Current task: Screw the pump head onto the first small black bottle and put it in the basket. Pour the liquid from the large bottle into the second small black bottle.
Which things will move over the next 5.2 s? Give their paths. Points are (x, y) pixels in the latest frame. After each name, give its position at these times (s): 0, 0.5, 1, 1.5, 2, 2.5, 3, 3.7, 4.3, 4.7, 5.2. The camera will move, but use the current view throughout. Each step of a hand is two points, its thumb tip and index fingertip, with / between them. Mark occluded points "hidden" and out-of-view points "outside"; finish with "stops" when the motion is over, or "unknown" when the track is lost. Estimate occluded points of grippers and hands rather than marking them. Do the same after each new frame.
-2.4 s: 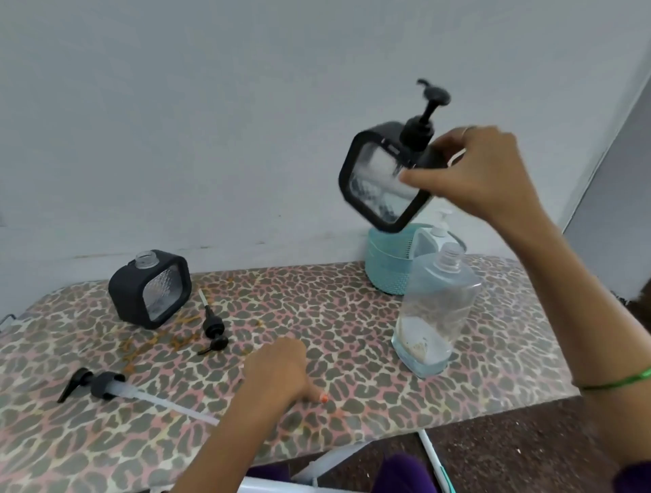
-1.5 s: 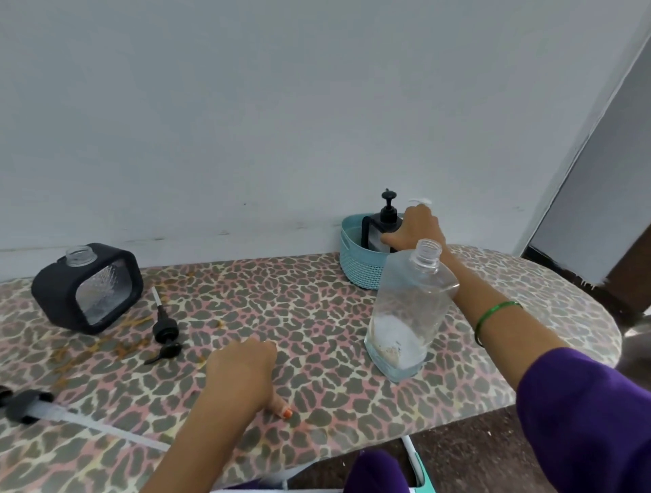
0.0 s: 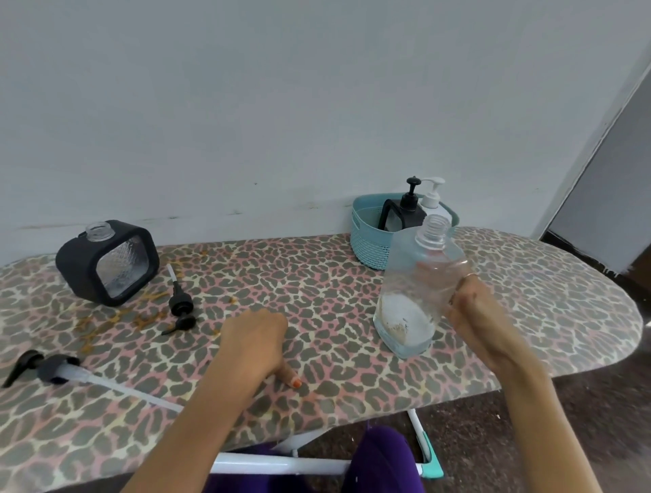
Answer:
small black square bottle: (108, 263) (108, 263) (119, 252) (115, 245) (245, 303) (270, 320) stops
large clear plastic bottle: (419, 290) (364, 284) (340, 292) (338, 292) (362, 289) (360, 275) (345, 268) (346, 260) (346, 258) (349, 254) (352, 248)
left hand: (301, 376)/(278, 338) (293, 370)/(257, 351) (130, 262)/(88, 231) (108, 260)/(72, 242) (238, 313)/(205, 281) (263, 334)/(229, 301) stops
right hand: (450, 286)/(421, 257) (333, 300)/(361, 258) (312, 312)/(334, 269) (308, 312)/(334, 270) (331, 308)/(349, 271) (350, 317)/(363, 247) (348, 303)/(336, 234) (344, 287)/(326, 225) (337, 280)/(325, 222) (341, 276)/(324, 220) (345, 271)/(322, 215)

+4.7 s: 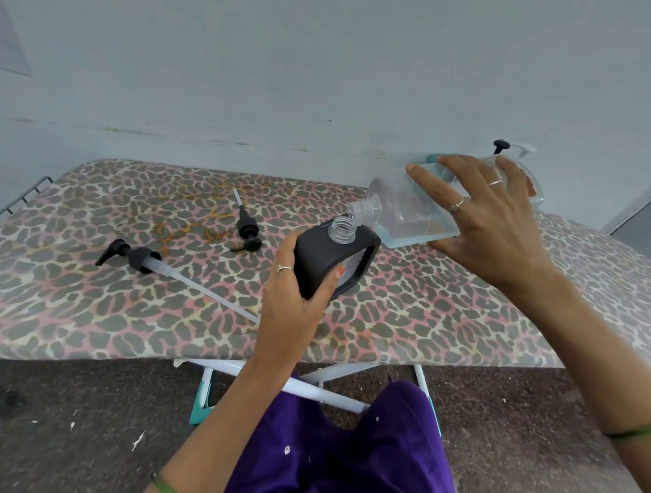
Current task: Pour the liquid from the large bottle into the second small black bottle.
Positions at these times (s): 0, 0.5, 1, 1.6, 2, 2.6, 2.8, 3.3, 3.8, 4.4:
large clear plastic bottle: (434, 204) (439, 198) (448, 192) (456, 188) (458, 185) (463, 183) (462, 182) (464, 178) (465, 173) (466, 172)
left hand: (338, 266)/(308, 229) (338, 266)/(311, 229) (337, 266)/(310, 229) (340, 268)/(305, 230) (338, 268)/(307, 231) (330, 262)/(304, 228) (327, 260)/(306, 229) stops
right hand: (420, 225)/(421, 162) (424, 221)/(422, 156) (429, 222)/(427, 151) (432, 218)/(433, 144) (435, 214)/(434, 142) (438, 209)/(438, 141) (439, 207)/(438, 140) (439, 205)/(437, 137) (439, 200)/(437, 132) (444, 195)/(435, 131)

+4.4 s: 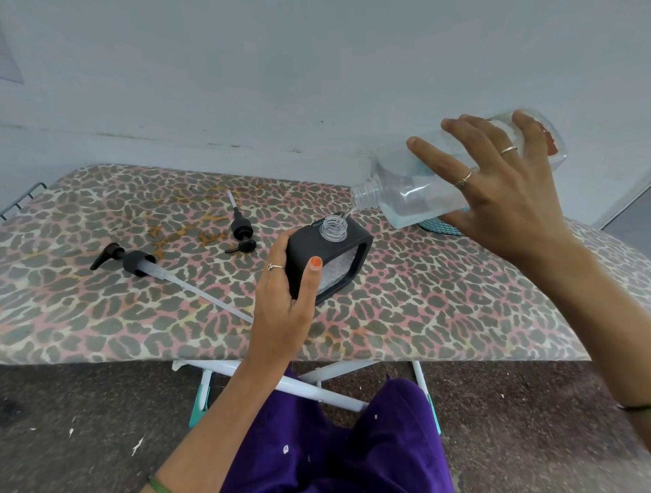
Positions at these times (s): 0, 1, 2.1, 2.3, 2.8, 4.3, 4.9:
large clear plastic bottle: (454, 170) (450, 166) (448, 157) (448, 155) (443, 143) (432, 116) (439, 105)
right hand: (433, 193)/(423, 130) (430, 186)/(415, 130) (437, 174)/(401, 126) (438, 170)/(399, 128) (441, 153)/(393, 121) (445, 122)/(373, 119) (450, 110)/(376, 108)

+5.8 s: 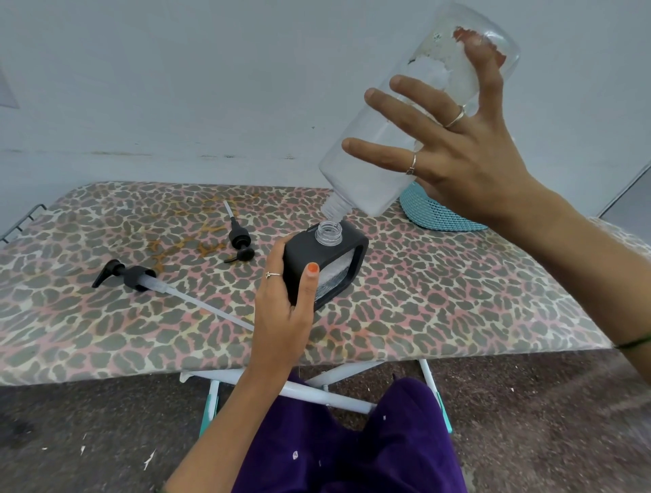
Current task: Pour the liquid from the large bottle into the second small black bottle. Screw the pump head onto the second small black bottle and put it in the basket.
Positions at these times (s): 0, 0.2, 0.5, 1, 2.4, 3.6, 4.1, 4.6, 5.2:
large clear plastic bottle: (417, 114) (421, 129) (423, 180) (425, 205) (458, 225) stops
black pump head with short tube: (239, 237) (239, 237) (239, 237) (239, 237) (239, 237) (302, 151) (423, 160) (346, 197) (333, 218)
left hand: (316, 258)/(293, 232) (317, 261)/(291, 233) (314, 262)/(290, 233) (313, 262)/(285, 235) (262, 272)/(258, 250) (245, 273)/(252, 265) (306, 279)/(286, 256) (306, 285)/(284, 258) (307, 285)/(285, 261)
right hand: (432, 121)/(357, 124) (433, 140)/(365, 130) (422, 199)/(387, 146) (404, 231)/(431, 168) (315, 215)/(311, 204) (300, 146)/(283, 135) (446, 128)/(429, 129) (350, 173)/(343, 164) (323, 236)/(318, 200)

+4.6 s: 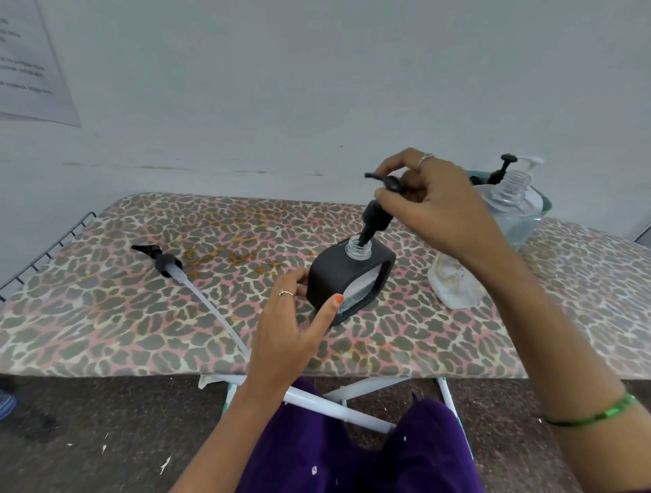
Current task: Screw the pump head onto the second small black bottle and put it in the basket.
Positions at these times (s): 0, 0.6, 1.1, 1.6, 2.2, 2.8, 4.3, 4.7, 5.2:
black pump head with short tube: (377, 213) (364, 233) (364, 231) (365, 231) (363, 235) stops
right hand: (382, 191)/(375, 183) (353, 251)/(348, 216) (334, 247)/(369, 233) (347, 248)/(356, 226) (355, 249)/(362, 225) (360, 250)/(362, 224) (348, 247)/(357, 228) (348, 250)/(360, 229) (356, 252)/(353, 226)

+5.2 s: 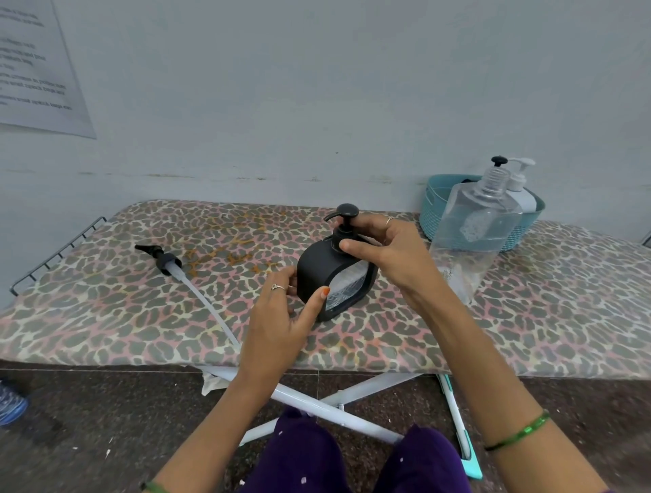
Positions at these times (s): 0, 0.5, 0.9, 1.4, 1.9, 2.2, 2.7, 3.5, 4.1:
small black square bottle: (337, 275) (337, 276) (333, 275) (335, 276) (348, 266) (385, 140) (482, 117) (456, 177) (453, 183)
black pump head with short tube: (345, 229) (346, 228) (345, 224) (340, 228) (356, 227) (426, 80) (524, 65) (477, 156) (465, 169)
left hand: (322, 288)/(302, 266) (323, 290)/(303, 267) (323, 288)/(300, 264) (311, 281)/(298, 259) (309, 278)/(308, 262) (320, 284)/(316, 308) (326, 296)/(317, 307) (320, 296)/(313, 300) (318, 296)/(316, 306)
right hand: (343, 247)/(339, 223) (339, 245)/(332, 221) (333, 237)/(337, 214) (334, 267)/(336, 215) (343, 260)/(363, 226) (385, 135)/(420, 117) (483, 101)/(514, 101) (452, 180)/(480, 175) (470, 178)/(481, 195)

